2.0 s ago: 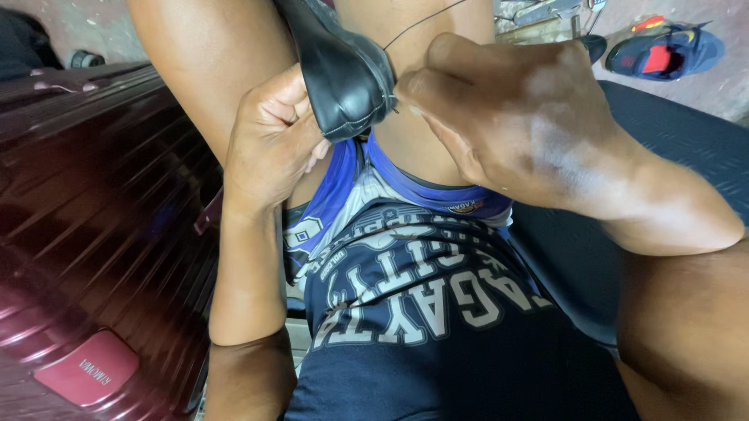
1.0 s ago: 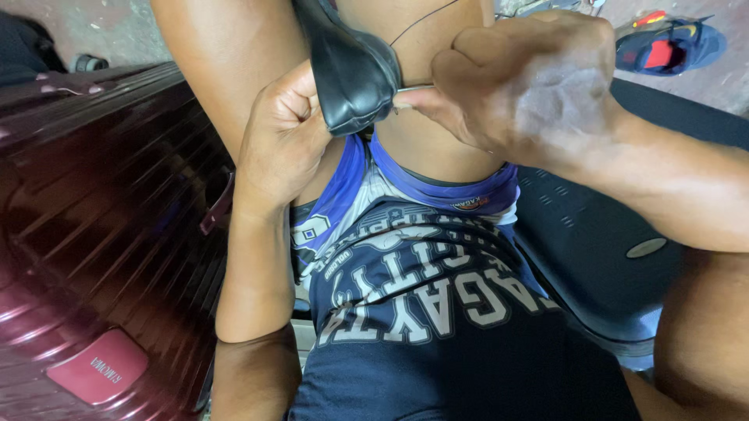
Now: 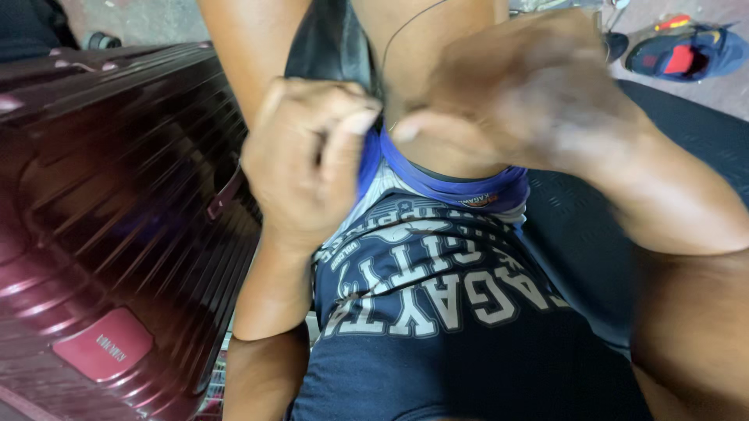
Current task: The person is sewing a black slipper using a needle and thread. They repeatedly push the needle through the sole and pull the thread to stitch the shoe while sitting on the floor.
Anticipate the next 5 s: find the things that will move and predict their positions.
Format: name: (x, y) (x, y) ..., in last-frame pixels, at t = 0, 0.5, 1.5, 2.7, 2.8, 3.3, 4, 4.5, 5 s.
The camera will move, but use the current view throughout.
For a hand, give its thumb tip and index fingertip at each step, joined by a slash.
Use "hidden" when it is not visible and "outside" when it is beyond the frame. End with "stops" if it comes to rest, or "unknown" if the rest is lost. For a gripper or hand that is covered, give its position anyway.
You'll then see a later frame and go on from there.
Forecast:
black leather slipper with pink lining: (331, 47) (331, 47) (331, 47) (368, 61) (364, 55) (376, 49) (419, 45) (405, 57) (403, 43)
brass-handled stitching awl needle: (441, 63) (442, 35) (361, 117) (418, 76) (435, 79) (487, 79) (553, 73) (486, 72) (464, 68)
black sewing thread: (404, 26) (402, 76) (335, 119) (463, 6) (480, 7) (358, 102) (351, 80) (529, 6) outside
left hand: (373, 100)/(360, 100) (241, 97)/(233, 67) (395, 138)/(332, 33) (365, 98)/(370, 71) (382, 93)/(382, 76) (293, 68)/(314, 103) (291, 78)/(254, 107) (409, 89)/(416, 82) (389, 80)/(408, 68)
right hand: (405, 158)/(435, 97) (490, 46)/(497, 40) (371, 120)/(389, 93) (383, 131)/(383, 38) (397, 123)/(396, 42) (422, 115)/(432, 35) (478, 82)/(496, 23) (427, 102)/(434, 33) (413, 98)/(425, 25)

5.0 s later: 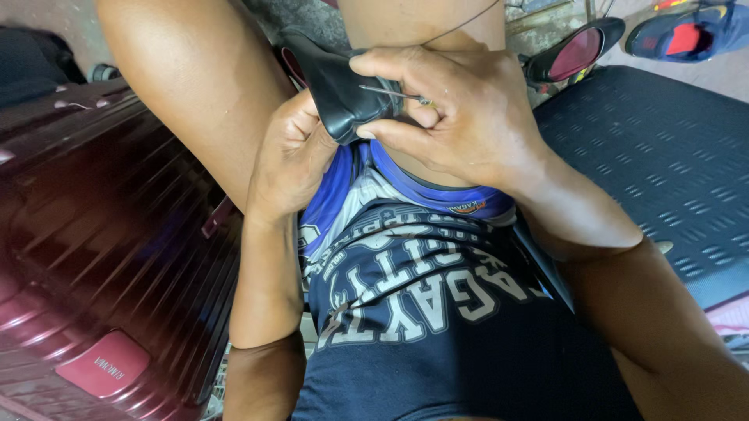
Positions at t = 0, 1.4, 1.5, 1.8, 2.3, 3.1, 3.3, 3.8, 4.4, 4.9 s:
black leather slipper with pink lining: (339, 84) (325, 97) (319, 100) (324, 90) (300, 64) (303, 65) (305, 65) (314, 73) (313, 78) (316, 86)
brass-handled stitching awl needle: (410, 97) (407, 93) (395, 89) (392, 58) (560, 48) (362, 109) (361, 110) (376, 98) (362, 118) (366, 120)
black sewing thread: (462, 23) outside outside outside (398, 81) (431, 46) stops
left hand: (342, 111)/(364, 95) (346, 121)/(354, 123) (348, 126)/(352, 131) (335, 119)/(345, 108) (321, 121)/(325, 109) (320, 122)/(326, 99) (335, 122)/(332, 101) (360, 122)/(344, 102) (360, 127)/(334, 101) (349, 128)/(342, 111)
right hand: (367, 127)/(362, 63) (351, 80)/(382, 100) (338, 82)/(374, 103) (349, 65)/(370, 85) (488, 22)/(469, 11) (398, 116)/(365, 95) (416, 127)/(376, 100) (423, 121)/(413, 107) (389, 115)/(390, 107) (397, 112)/(388, 114)

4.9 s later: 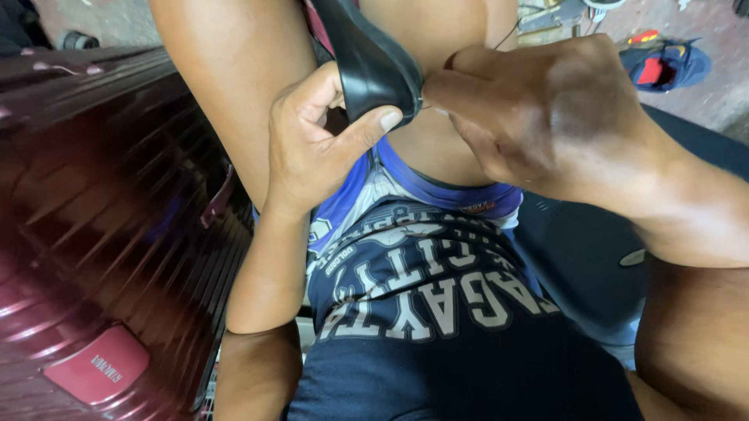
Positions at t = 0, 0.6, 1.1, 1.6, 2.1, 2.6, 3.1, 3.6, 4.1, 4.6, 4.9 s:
black leather slipper with pink lining: (370, 64) (371, 68) (390, 70) (363, 78) (370, 78) (373, 81) (360, 86) (347, 72) (356, 64) (379, 66) (373, 66)
brass-handled stitching awl needle: (424, 102) (468, 94) (496, 95) (434, 106) (423, 99) (432, 102) (493, 61) (457, 124) (411, 113) (439, 94) (470, 100)
black sewing thread: (506, 37) (282, 104) (391, 101) (521, 45) (504, 42) (477, 77) (453, 107) (515, 78) (515, 78) (515, 78) hidden
left hand: (395, 111)/(390, 94) (232, 108)/(233, 116) (385, 116)/(376, 120) (362, 92)/(378, 93) (384, 104)/(389, 102) (385, 102)/(393, 99) (363, 108)/(372, 112) (344, 108)/(355, 75) (361, 111)/(364, 82) (401, 119)/(395, 96) (396, 115)/(391, 87)
right hand: (455, 97)/(448, 97) (466, 99)/(462, 88) (487, 100)/(479, 87) (451, 110)/(449, 98) (462, 112)/(446, 95) (425, 115)/(486, 93) (490, 94)/(513, 79) (433, 114)/(411, 93) (451, 116)/(423, 98) (483, 129)/(453, 95) (462, 87)/(482, 83)

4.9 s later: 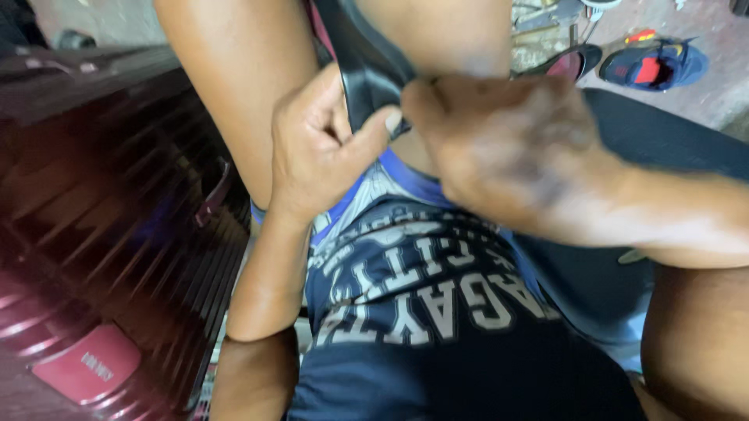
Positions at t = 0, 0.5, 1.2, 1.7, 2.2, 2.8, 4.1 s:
black leather slipper with pink lining: (369, 64) (386, 77) (387, 84) (379, 69) (362, 80) (357, 82) (324, 89)
brass-handled stitching awl needle: (465, 98) (516, 109) (516, 104) (522, 106) (436, 113) (426, 91) (416, 123)
black sewing thread: hidden hidden hidden hidden hidden (423, 101) (389, 133)
left hand: (392, 114)/(387, 86) (277, 127)/(269, 106) (392, 127)/(387, 104) (301, 159)/(323, 162) (374, 122)/(386, 108) (378, 115)/(391, 104) (375, 175)/(352, 156)
right hand: (458, 85)/(477, 81) (488, 101)/(484, 99) (486, 101)/(482, 102) (495, 110)/(487, 102) (446, 118)/(460, 115) (463, 133)/(452, 118) (402, 154)/(456, 134)

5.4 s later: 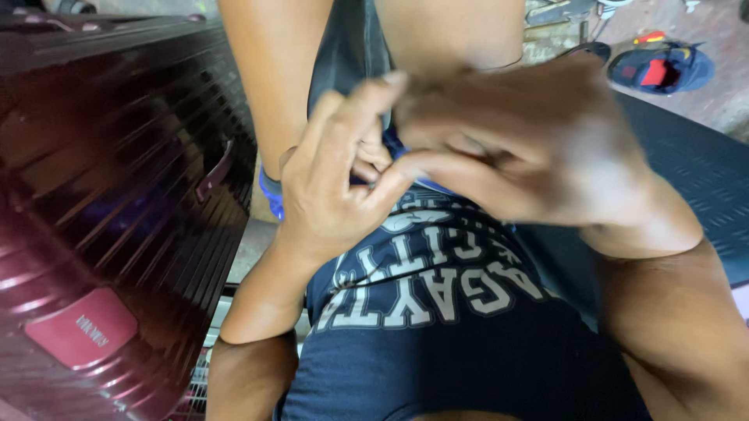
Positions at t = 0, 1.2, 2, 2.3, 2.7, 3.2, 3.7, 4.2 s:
black leather slipper with pink lining: (349, 58) (370, 68) (394, 66) (395, 68) (396, 68) (383, 74) (390, 73) (379, 65)
brass-handled stitching awl needle: hidden (455, 114) (478, 106) (490, 101) (482, 105) (479, 116) (528, 97) (448, 106)
black sewing thread: hidden (476, 39) (295, 118) (336, 106) (311, 69) (471, 74) (463, 116) (510, 40)
left hand: (427, 159)/(387, 79) (331, 100)/(332, 80) (205, 80)/(199, 130) (313, 97)/(297, 60) (403, 116)/(409, 106) (378, 100)/(384, 112) (394, 111)/(399, 96) (400, 123)/(391, 118)
right hand: (413, 173)/(430, 150) (422, 151)/(417, 67) (428, 128)/(430, 72) (437, 128)/(442, 63) (430, 131)/(433, 65) (464, 161)/(462, 41) (475, 108)/(490, 122) (402, 91)/(430, 112)

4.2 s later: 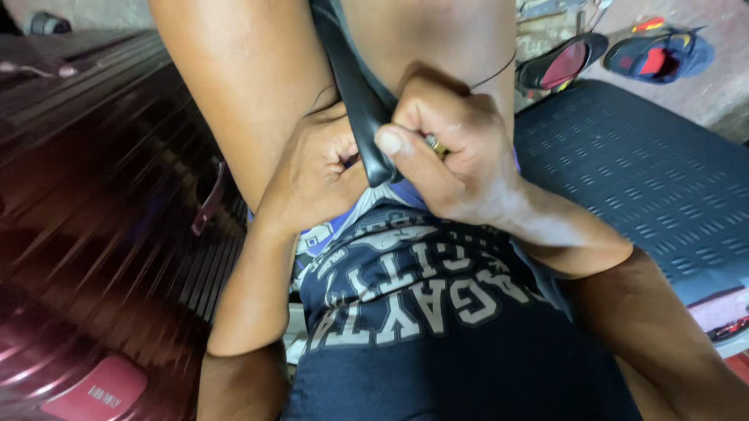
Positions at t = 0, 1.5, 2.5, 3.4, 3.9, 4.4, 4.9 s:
black leather slipper with pink lining: (363, 99) (354, 65) (359, 64) (375, 79) (378, 88) (372, 78) (364, 63)
brass-handled stitching awl needle: (434, 144) (429, 118) (434, 109) (463, 117) (479, 121) (464, 123) (423, 133)
black sewing thread: (494, 74) (497, 58) (497, 58) (377, 103) (282, 138) (312, 175) (519, 57)
left hand: (387, 154)/(378, 148) (341, 51)/(319, 42) (390, 85)/(375, 73) (385, 89)/(367, 84) (247, 137)/(217, 113) (280, 130)/(290, 141) (361, 131)/(368, 136)
right hand: (387, 132)/(417, 149) (473, 132)/(442, 105) (485, 146)/(454, 105) (447, 114)/(473, 117) (462, 122)/(460, 113) (447, 127)/(452, 119) (461, 146)/(450, 129)

